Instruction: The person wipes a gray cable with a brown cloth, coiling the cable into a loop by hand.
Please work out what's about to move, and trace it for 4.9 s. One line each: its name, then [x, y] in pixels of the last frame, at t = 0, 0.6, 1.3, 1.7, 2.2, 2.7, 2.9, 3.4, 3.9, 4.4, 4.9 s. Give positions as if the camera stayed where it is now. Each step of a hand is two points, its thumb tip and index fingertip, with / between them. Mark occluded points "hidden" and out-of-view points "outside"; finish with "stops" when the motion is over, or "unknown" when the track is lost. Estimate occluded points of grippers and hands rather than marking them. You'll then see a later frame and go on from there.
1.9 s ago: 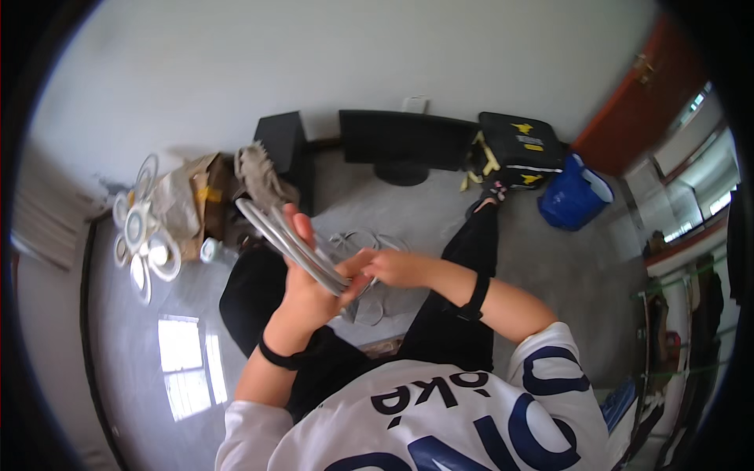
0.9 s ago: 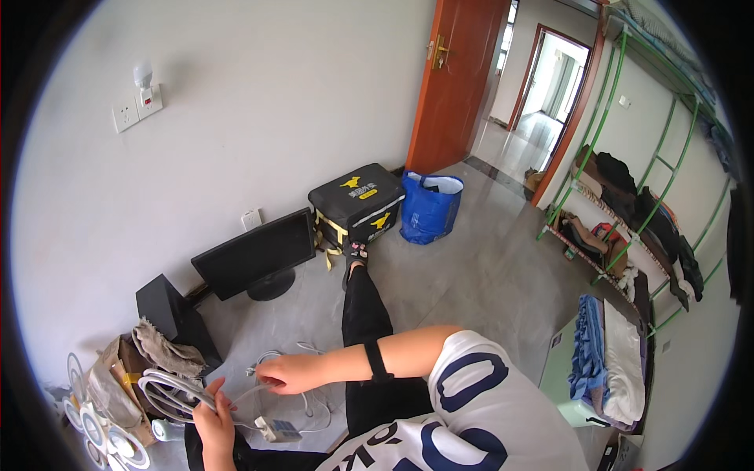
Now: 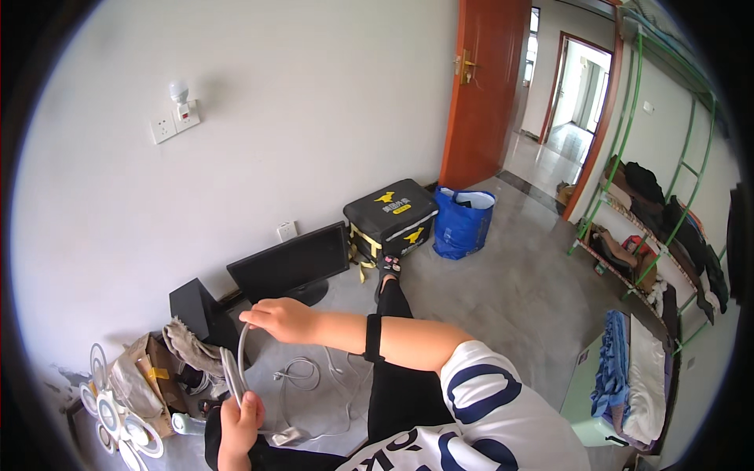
gray cable with power strip: [234, 374] [223, 378] [190, 377] [212, 377] [220, 390] [212, 405] [211, 410] [209, 396] [204, 394] [202, 396] [214, 402]
left hand: [248, 391]/[260, 414] [214, 417]/[236, 429] [205, 389]/[227, 415] [227, 407]/[243, 431] [241, 417]/[256, 435] [255, 387]/[262, 384] [250, 390]/[259, 394] [251, 380]/[260, 387] [222, 375]/[241, 389] [202, 376]/[222, 384] [206, 376]/[225, 377]
right hand: [259, 327]/[245, 318] [257, 367]/[251, 345] [267, 296]/[270, 280] [240, 343]/[236, 337] [246, 367]/[240, 363] [277, 407]/[262, 405] [285, 417]/[268, 408] [293, 382]/[283, 382] [299, 392]/[293, 382] [308, 398]/[299, 396] [290, 330]/[283, 334]

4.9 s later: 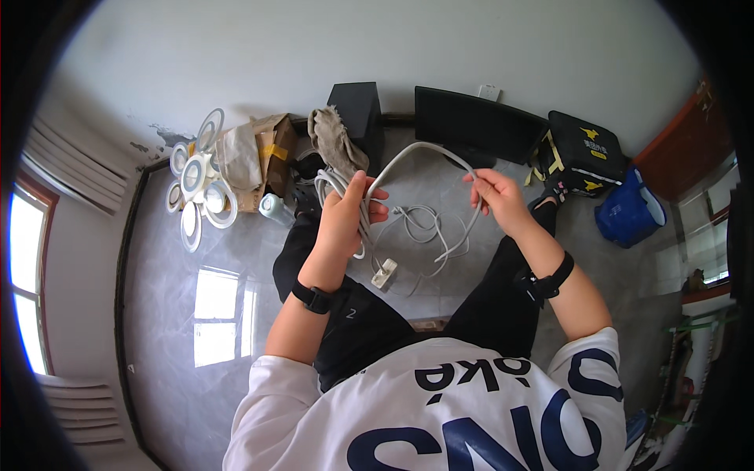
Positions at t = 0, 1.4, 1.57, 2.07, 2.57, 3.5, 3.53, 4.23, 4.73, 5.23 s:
gray cable with power strip: [344, 203] [376, 197] [387, 197] [352, 195] [350, 188] [329, 185] [330, 186] [450, 185] [421, 182] [433, 183]
frayed brown cloth: [335, 141] [335, 141] [335, 141] [335, 141] [332, 136] [471, 184] [473, 189] [517, 218] [517, 227] [515, 206]
left hand: [357, 173]/[376, 184] [395, 184]/[409, 199] [409, 189]/[419, 201] [382, 187]/[390, 191] [378, 180]/[389, 186] [379, 183]/[384, 181] [380, 182]/[387, 180] [498, 212]/[500, 217] [464, 193]/[466, 207] [454, 194]/[462, 202]
right hand: [477, 181]/[464, 180] [491, 152]/[491, 156] [474, 140]/[473, 144] [376, 144]/[383, 143] [353, 136]/[359, 134] [489, 134]/[494, 122] [485, 137]/[490, 126] [498, 204]/[519, 169] [529, 164]/[540, 142] [519, 182]/[520, 160]

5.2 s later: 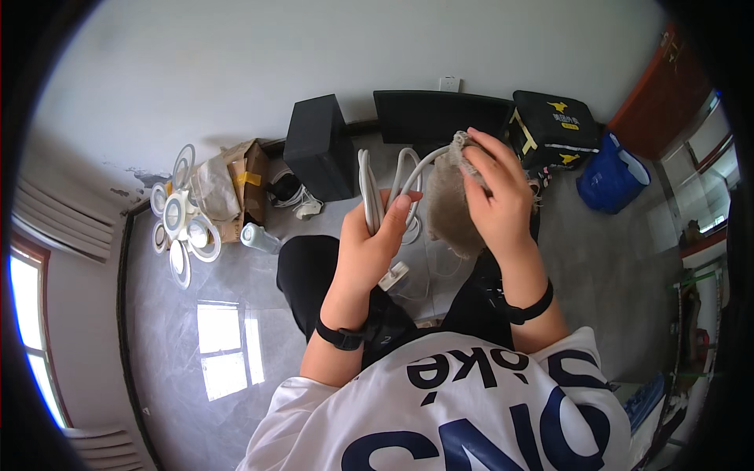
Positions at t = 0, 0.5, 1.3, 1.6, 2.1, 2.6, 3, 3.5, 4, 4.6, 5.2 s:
gray cable with power strip: [383, 191] [401, 199] [405, 206] [413, 199] [411, 198] [413, 198] [408, 194] [406, 203] [418, 207] [452, 224] [433, 209]
frayed brown cloth: [452, 203] [446, 248] [454, 244] [483, 244] [513, 227] [483, 240] [466, 243] [468, 244] [482, 248] [524, 238] [503, 236]
left hand: [404, 198]/[417, 203] [425, 218]/[423, 234] [413, 232]/[425, 236] [415, 227]/[426, 229] [408, 212]/[405, 229] [413, 216]/[407, 237] [412, 224]/[407, 244] [399, 244]/[407, 264] [395, 255]/[404, 267] [453, 268]/[471, 251] [436, 216]/[451, 231]
right hand: [473, 172]/[468, 149] [463, 198]/[454, 182] [458, 207]/[450, 193] [462, 209]/[454, 194] [442, 209]/[438, 194] [444, 204]/[442, 183] [439, 209]/[446, 187] [442, 203]/[453, 190] [446, 203]/[458, 193] [501, 193]/[513, 187] [489, 197]/[500, 190]

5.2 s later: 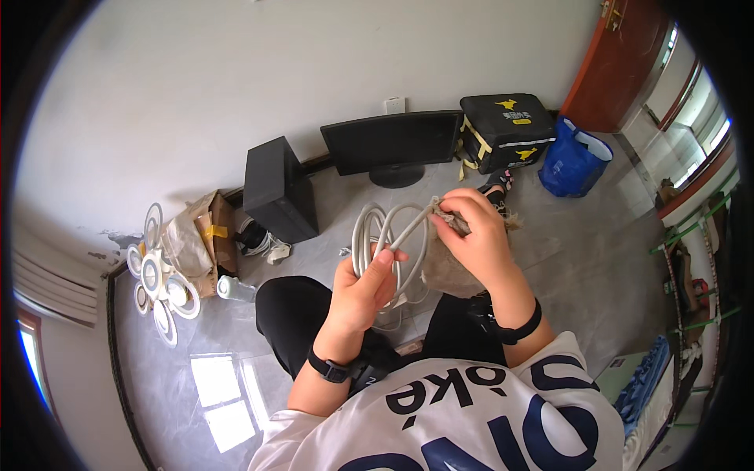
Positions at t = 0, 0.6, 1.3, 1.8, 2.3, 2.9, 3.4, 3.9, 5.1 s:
gray cable with power strip: [383, 241] [375, 233] [375, 233] [366, 230] [362, 234] [362, 233] [368, 233] [364, 240] [356, 233]
frayed brown cloth: [452, 259] [419, 267] [422, 278] [412, 274] [407, 277] [406, 282] [403, 279] [409, 287] [400, 281]
left hand: [386, 250]/[404, 260] [377, 244]/[390, 268] [380, 252]/[392, 275] [363, 244]/[383, 269] [354, 243]/[380, 270] [359, 240]/[374, 273] [369, 247]/[373, 288] [365, 265]/[363, 296] [367, 256]/[378, 257]
right hand: [439, 217]/[449, 209] [415, 239]/[411, 225] [416, 234]/[408, 224] [404, 232]/[398, 223] [400, 236]/[393, 228] [397, 241]/[390, 232] [398, 234]/[393, 222] [389, 241]/[398, 228] [391, 253]/[384, 241]

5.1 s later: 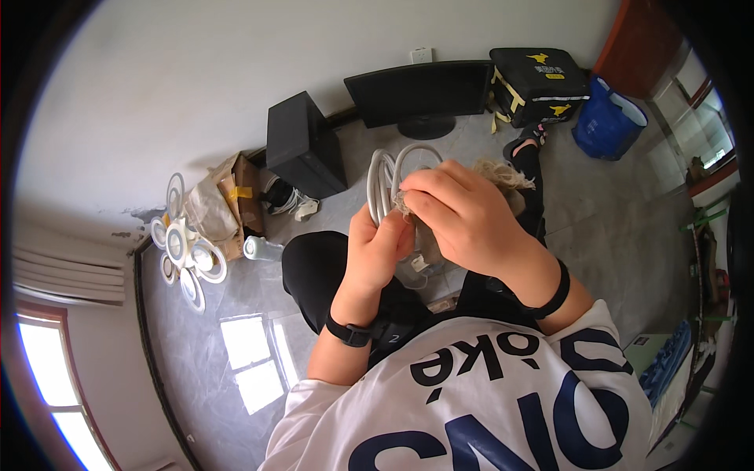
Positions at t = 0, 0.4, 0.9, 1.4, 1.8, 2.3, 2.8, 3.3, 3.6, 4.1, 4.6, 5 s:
gray cable with power strip: [389, 183] [393, 186] [389, 186] [389, 189] [396, 191] [401, 195] [401, 197] [385, 181] [363, 195] [368, 193] [358, 192] [359, 187]
frayed brown cloth: [438, 235] [450, 244] [438, 250] [450, 223] [441, 231] [455, 239] [445, 241] [435, 276] [425, 213] [419, 236] [413, 236] [413, 233]
left hand: [400, 208]/[413, 210] [405, 209]/[417, 212] [398, 212]/[410, 217] [401, 205]/[416, 215] [405, 210]/[409, 223] [407, 218]/[411, 236] [418, 222]/[416, 224] [414, 214]/[399, 193] [384, 205]/[375, 190] [386, 233]/[375, 211] [382, 229]/[371, 210] [382, 224]/[373, 208]
right hand: [428, 205]/[420, 191] [435, 191]/[430, 181] [432, 202]/[424, 191] [451, 170]/[454, 158] [438, 192]/[430, 184] [452, 190]/[442, 180] [444, 210]/[433, 200] [422, 247]/[393, 246] [491, 406]/[470, 434] [549, 451]/outside [563, 454]/outside [566, 458]/outside

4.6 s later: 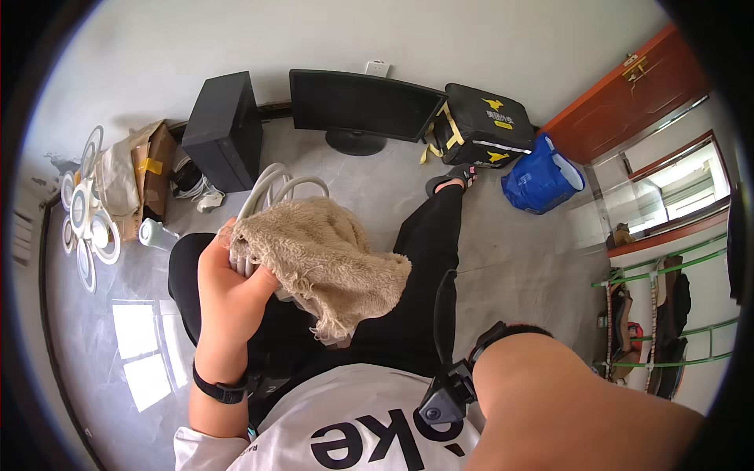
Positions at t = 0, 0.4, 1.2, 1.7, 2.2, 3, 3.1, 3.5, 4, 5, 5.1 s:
gray cable with power strip: [266, 194] [269, 188] [267, 180] [264, 180] [265, 180] [267, 179] stops
left hand: [286, 246]/[277, 220] [286, 241]/[279, 217] [278, 239]/[272, 216] [268, 237]/[263, 214] unknown

